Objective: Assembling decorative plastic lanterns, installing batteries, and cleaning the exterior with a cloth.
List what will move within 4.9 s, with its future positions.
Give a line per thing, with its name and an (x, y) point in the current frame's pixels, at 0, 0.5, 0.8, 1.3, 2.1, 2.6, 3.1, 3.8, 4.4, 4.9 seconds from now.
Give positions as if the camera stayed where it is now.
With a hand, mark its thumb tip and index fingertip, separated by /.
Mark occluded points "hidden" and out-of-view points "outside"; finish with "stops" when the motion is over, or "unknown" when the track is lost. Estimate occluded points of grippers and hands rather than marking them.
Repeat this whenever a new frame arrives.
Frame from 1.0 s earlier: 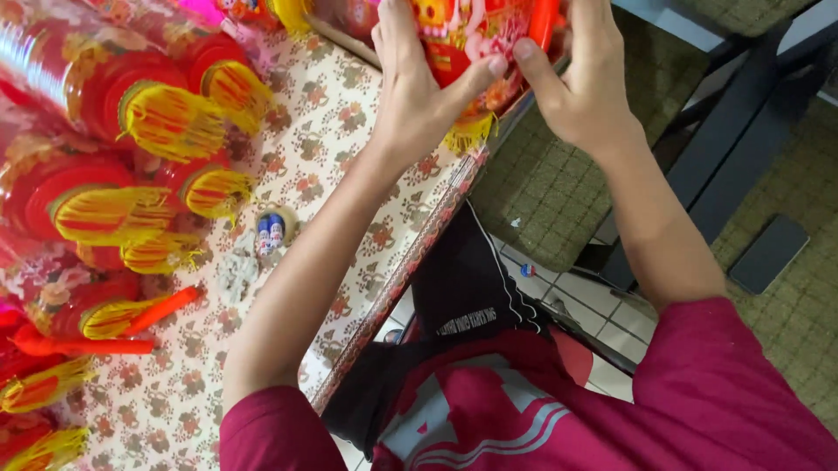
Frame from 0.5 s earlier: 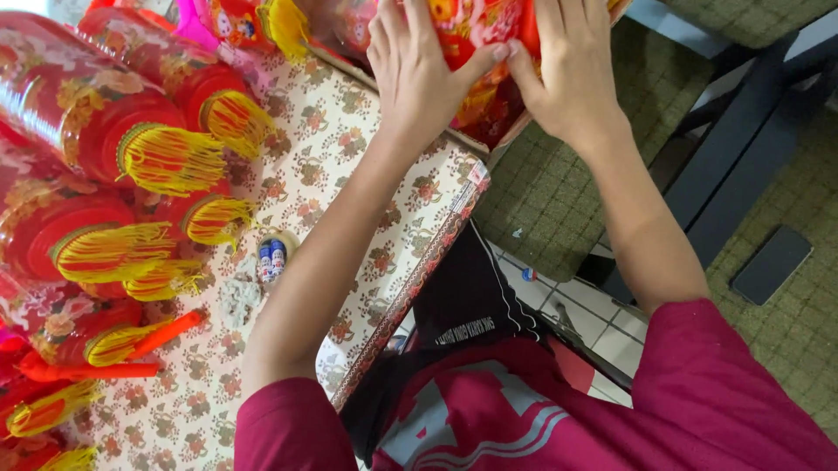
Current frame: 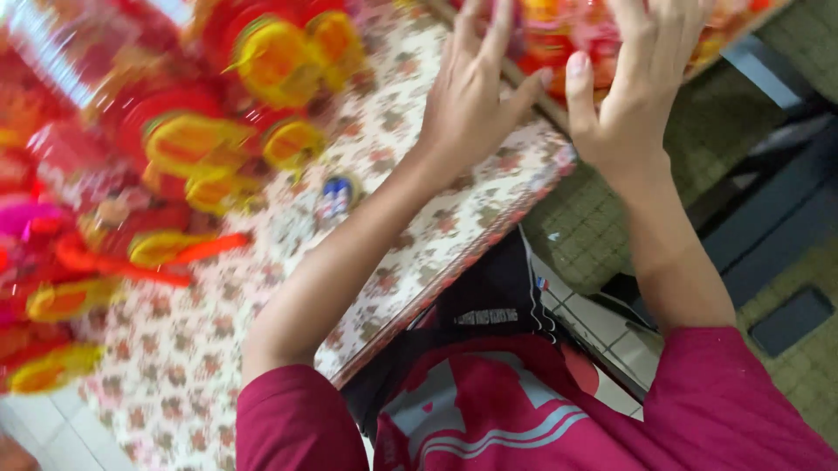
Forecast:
red plastic lantern with child picture: (81, 63) (81, 63) (81, 63) (174, 116) (201, 124) (253, 201) (265, 321) (233, 352) stops
red plastic lantern handle: hidden hidden hidden hidden (161, 121) (78, 261) (165, 280) (211, 291) (222, 300) (235, 292)
left hand: (548, 71)/(506, 3) (227, 155)/(233, 182) (172, 180)/(159, 178) (144, 178)/(87, 147) (227, 148)/(40, 138) (102, 271)/(95, 251) (168, 295)/(166, 267) (221, 286)/(199, 294) (221, 302)/(214, 291) (216, 294)/(202, 300)
right hand: (576, 51)/outside (309, 166)/(314, 161) (231, 141)/(217, 132) (188, 158)/(146, 87) (202, 208)/(160, 171) (318, 236)/(319, 199) (343, 357)/(323, 334) (227, 295)/(218, 251) (249, 300)/(255, 268) (260, 281)/(269, 253)

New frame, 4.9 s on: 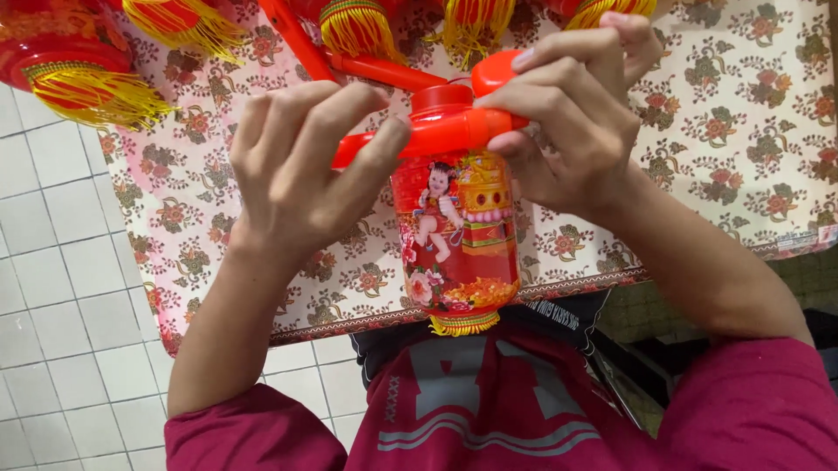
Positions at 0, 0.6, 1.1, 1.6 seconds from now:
left hand: (407, 119)/(398, 116) (436, 198)/(399, 122) (427, 189)/(411, 115) (443, 192)/(420, 117)
right hand: (491, 142)/(490, 110) (504, 139)/(485, 97) (502, 137)/(479, 110) (500, 132)/(471, 124)

